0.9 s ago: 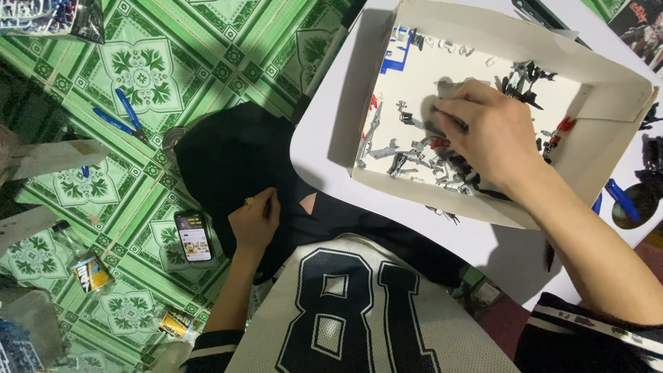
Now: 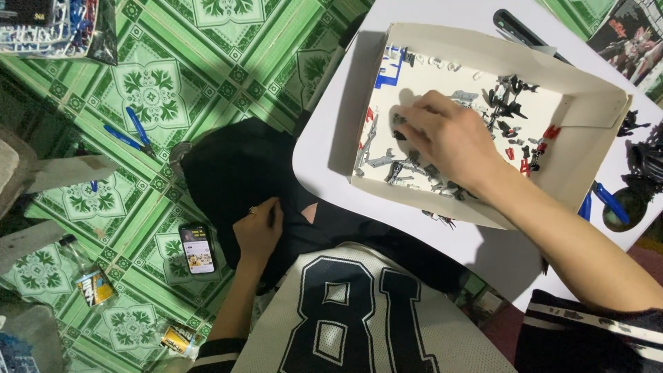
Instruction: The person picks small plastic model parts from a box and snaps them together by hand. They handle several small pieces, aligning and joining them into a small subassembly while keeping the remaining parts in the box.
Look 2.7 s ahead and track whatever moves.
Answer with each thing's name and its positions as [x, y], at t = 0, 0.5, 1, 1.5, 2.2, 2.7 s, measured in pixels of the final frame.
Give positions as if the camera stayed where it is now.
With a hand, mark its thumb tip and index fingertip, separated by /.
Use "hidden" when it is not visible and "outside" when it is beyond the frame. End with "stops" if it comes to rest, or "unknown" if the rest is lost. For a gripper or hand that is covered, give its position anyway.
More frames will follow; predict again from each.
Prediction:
small gray plastic model part: [398, 117] [399, 99] [403, 96] stops
tiny whitish plastic model part: [436, 62] [436, 62] [437, 63] [494, 122] [406, 55] [416, 60]
right hand: [405, 129]/[400, 122] [405, 118]/[402, 115] [439, 82]/[432, 76] [499, 132]/[490, 129] [419, 75]/[417, 63] [491, 206]/[486, 181]

